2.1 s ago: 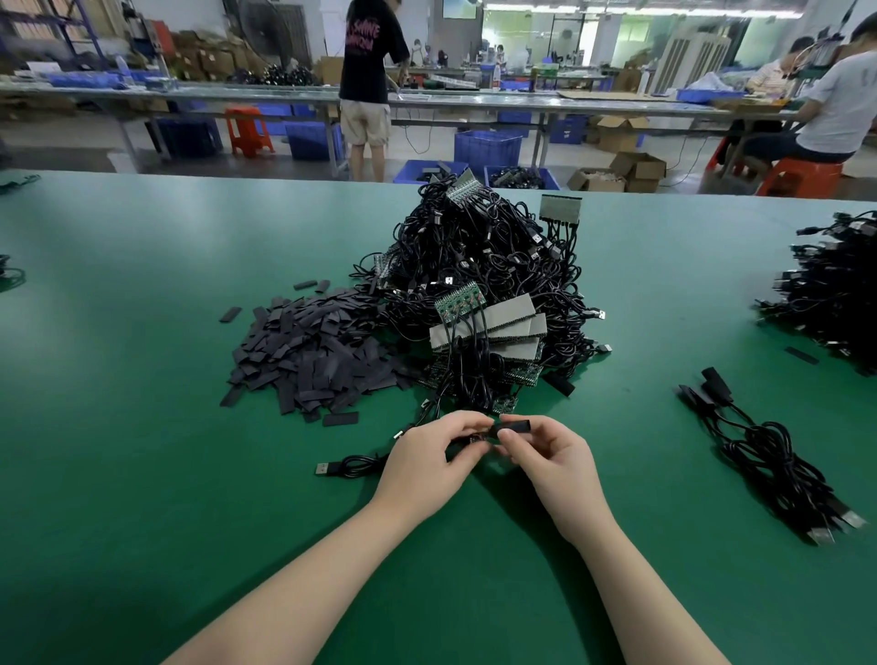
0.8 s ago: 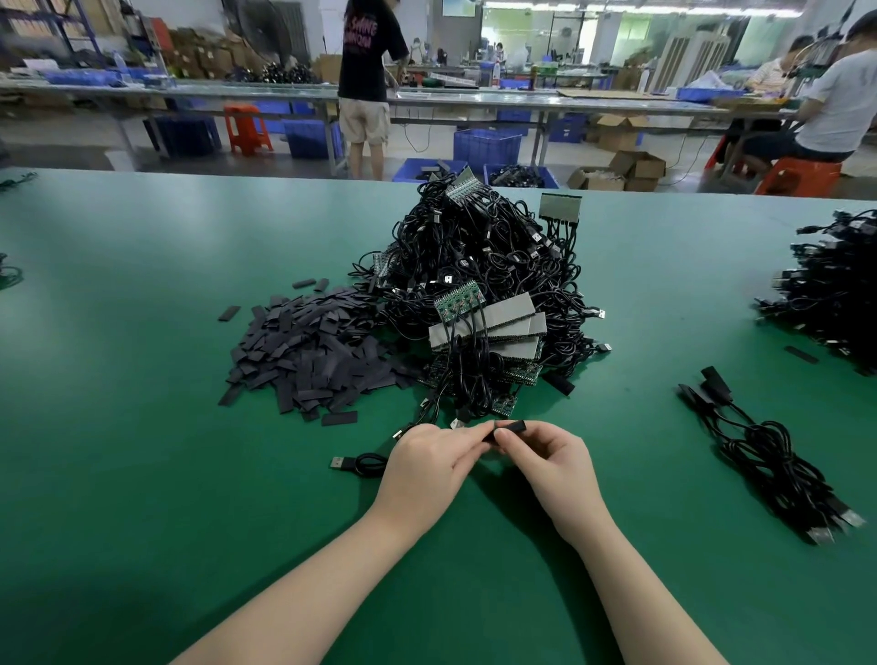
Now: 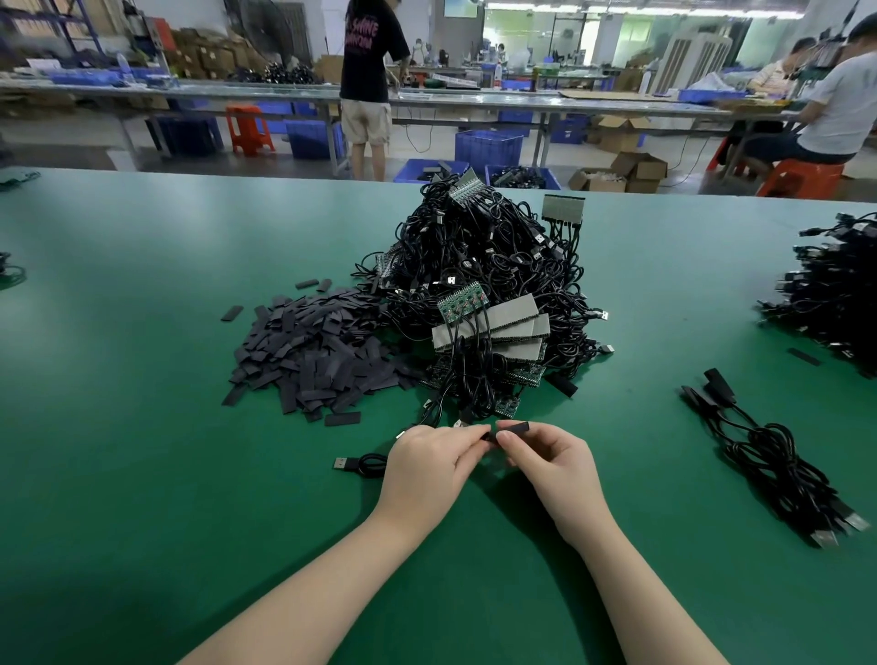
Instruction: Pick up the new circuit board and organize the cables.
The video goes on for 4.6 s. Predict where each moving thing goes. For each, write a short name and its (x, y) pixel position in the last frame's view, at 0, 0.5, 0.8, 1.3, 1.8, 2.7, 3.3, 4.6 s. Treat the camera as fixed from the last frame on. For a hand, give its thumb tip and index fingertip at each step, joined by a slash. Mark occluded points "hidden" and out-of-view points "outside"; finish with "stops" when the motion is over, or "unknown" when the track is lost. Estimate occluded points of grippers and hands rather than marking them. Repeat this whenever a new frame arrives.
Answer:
black USB cable with small circuit board: (374, 465) (375, 465) (375, 464) (370, 465) (371, 466) (379, 466) (379, 467) (762, 448)
flat black sleeve: (513, 429) (514, 431) (515, 431) (498, 419) (497, 424) (514, 431) (514, 424) hidden
right hand: (497, 434)/(494, 431) (489, 436)/(490, 440) (491, 436)/(495, 450) (503, 435)/(520, 391) (499, 445)/(495, 415) (525, 429)/(528, 408) (489, 441)/(492, 452) (784, 416)/(781, 437)

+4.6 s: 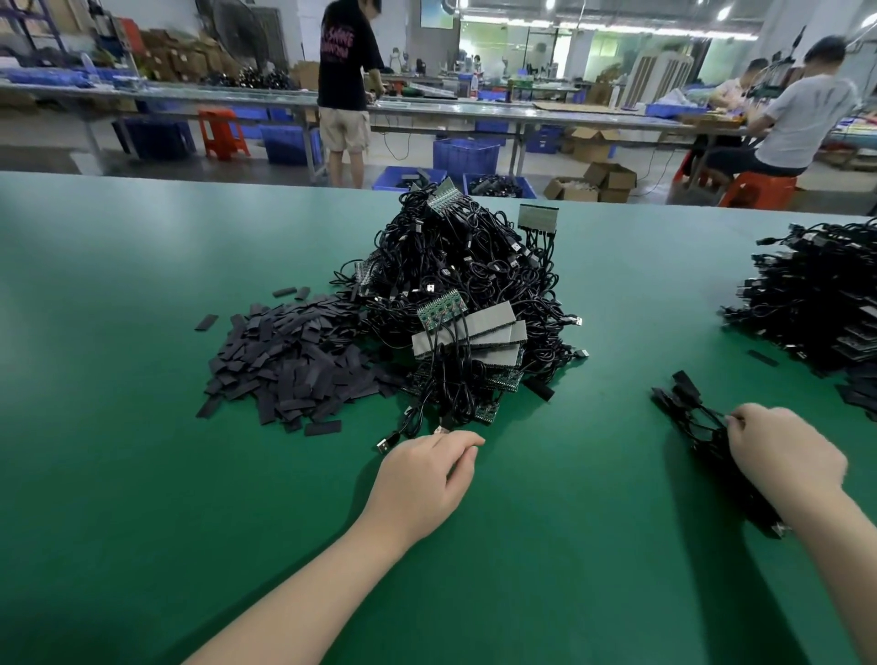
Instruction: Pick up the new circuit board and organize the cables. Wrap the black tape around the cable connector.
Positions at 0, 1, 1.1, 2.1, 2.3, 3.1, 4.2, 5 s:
green circuit board panel with cables: (441, 310) (440, 312) (439, 309) (461, 291) (463, 290) (448, 287) (446, 304) (446, 304)
black USB cable with small circuit board: hidden hidden hidden hidden hidden (586, 432) (392, 467) (360, 461)
left hand: (471, 447)/(480, 440) (458, 434)/(465, 443) (436, 417)/(445, 440) (483, 300)/(478, 286) (482, 297)/(478, 283) (462, 292)/(453, 274) (399, 442)/(394, 422) (333, 379)/(333, 363)
right hand: (745, 415)/(743, 435) (444, 308)/(457, 295) (445, 295)/(455, 290) (480, 289)/(482, 292) (482, 286)/(485, 293) (604, 331)/(601, 336) (441, 462)/(437, 455) (439, 456)/(439, 454)

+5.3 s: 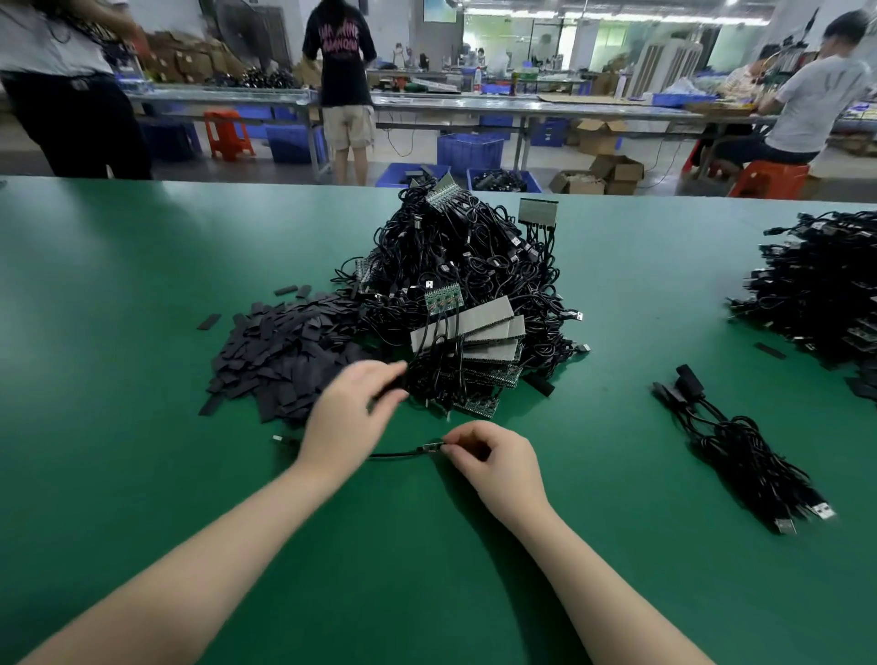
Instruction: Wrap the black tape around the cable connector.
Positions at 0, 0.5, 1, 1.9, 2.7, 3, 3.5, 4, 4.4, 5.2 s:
black USB cable with small circuit board: (381, 455) (349, 457) (352, 459) (352, 456) (340, 461) (355, 456) stops
flat black sleeve: (385, 388) (448, 429) (451, 433) (482, 425) (495, 426) stops
left hand: (399, 391)/(402, 364) (455, 436)/(461, 400) (450, 442)/(460, 397) (461, 444)/(466, 419) (453, 422)/(422, 465) (457, 443)/(459, 422) (457, 440)/(465, 421) stops
right hand: (444, 449)/(444, 448) (462, 438)/(449, 421) (457, 433)/(451, 431) (469, 433)/(469, 414) (478, 428)/(482, 423) (485, 427)/(484, 421) (483, 428)/(487, 425) (485, 430)/(486, 418) (482, 430)/(484, 420) (479, 430)/(482, 424)

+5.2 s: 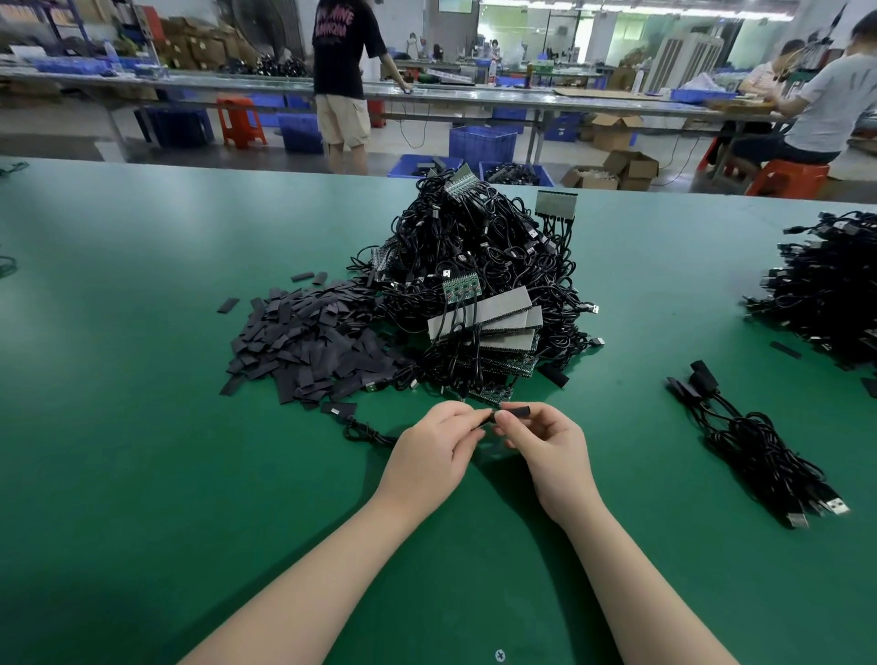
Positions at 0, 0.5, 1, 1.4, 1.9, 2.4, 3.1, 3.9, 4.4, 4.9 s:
black USB cable with small circuit board: (374, 436) (375, 436) (374, 433) (375, 435) (378, 433) (379, 433) (375, 434) (486, 424) (649, 443) hidden
flat black sleeve: (514, 413) (505, 417) (509, 415) (506, 416) (510, 415) (503, 416) (495, 407) (543, 389) (651, 304) hidden
left hand: (477, 430)/(487, 408) (475, 430)/(484, 405) (482, 431)/(486, 413) (479, 429)/(481, 411) (482, 432)/(484, 410) (479, 431)/(487, 406) (472, 428)/(477, 404) (481, 431)/(485, 426) (473, 419)/(478, 393) (467, 422)/(481, 398)
right hand: (495, 417)/(499, 410) (489, 422)/(490, 418) (492, 419)/(493, 415) (489, 423)/(490, 415) (493, 421)/(491, 415) (485, 421)/(485, 412) (487, 419)/(496, 381) (502, 411)/(493, 420) (635, 347)/(630, 363) (668, 375)/(697, 374)

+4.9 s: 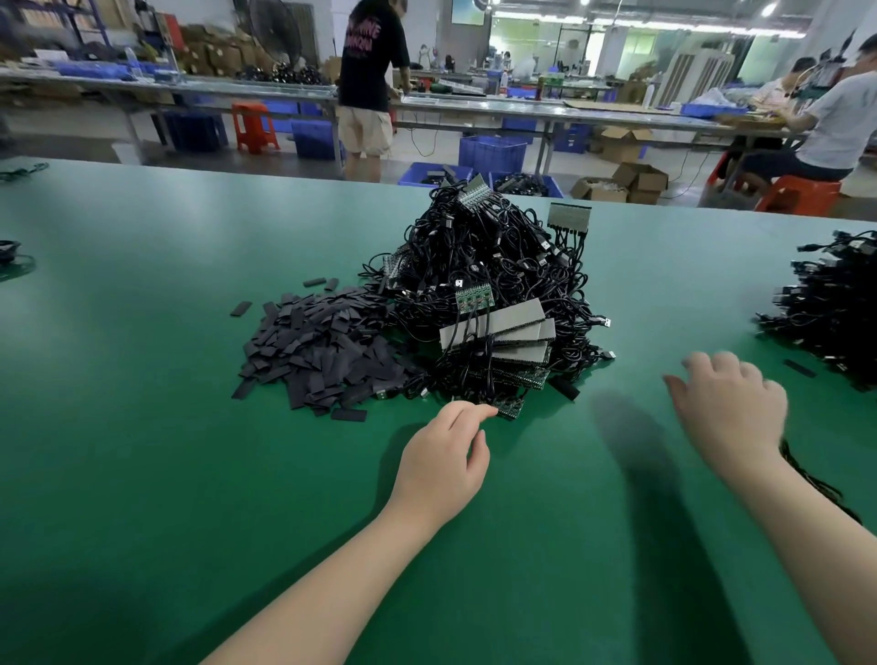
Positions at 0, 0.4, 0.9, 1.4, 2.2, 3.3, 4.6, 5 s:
green circuit board panel with cables: (474, 299) (474, 299) (471, 300) (481, 362) (492, 368) (460, 295) (428, 320) (428, 320)
left hand: (478, 434)/(493, 410) (473, 443)/(492, 417) (473, 444)/(495, 423) (473, 402)/(439, 366) (498, 374)/(489, 393) (448, 315)/(441, 291) unknown
right hand: (681, 391)/(711, 391) (463, 287)/(482, 272) (478, 303)/(487, 284) (493, 361)/(491, 356) (507, 367)/(511, 375) (543, 414)/(543, 420) (379, 406)/(355, 393) (357, 418)/(360, 407)

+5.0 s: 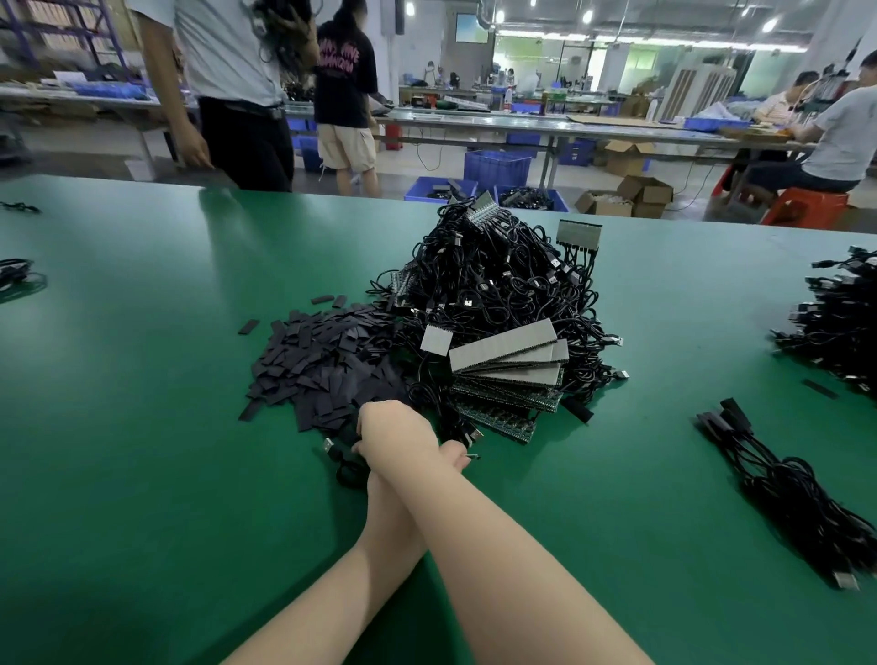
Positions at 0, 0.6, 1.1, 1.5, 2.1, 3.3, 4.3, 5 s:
black USB cable with small circuit board: hidden (348, 471) (376, 462) stops
flat black sleeve: hidden (462, 368) (524, 430) (514, 440) (511, 444) (513, 445) (521, 441) (525, 439)
right hand: (365, 440)/(368, 429) (454, 379)/(445, 387) (511, 440)/(523, 420) (504, 446)/(519, 438) (503, 447)/(511, 442) (498, 451)/(500, 437) (513, 440)/(513, 443) (517, 439)/(520, 440)

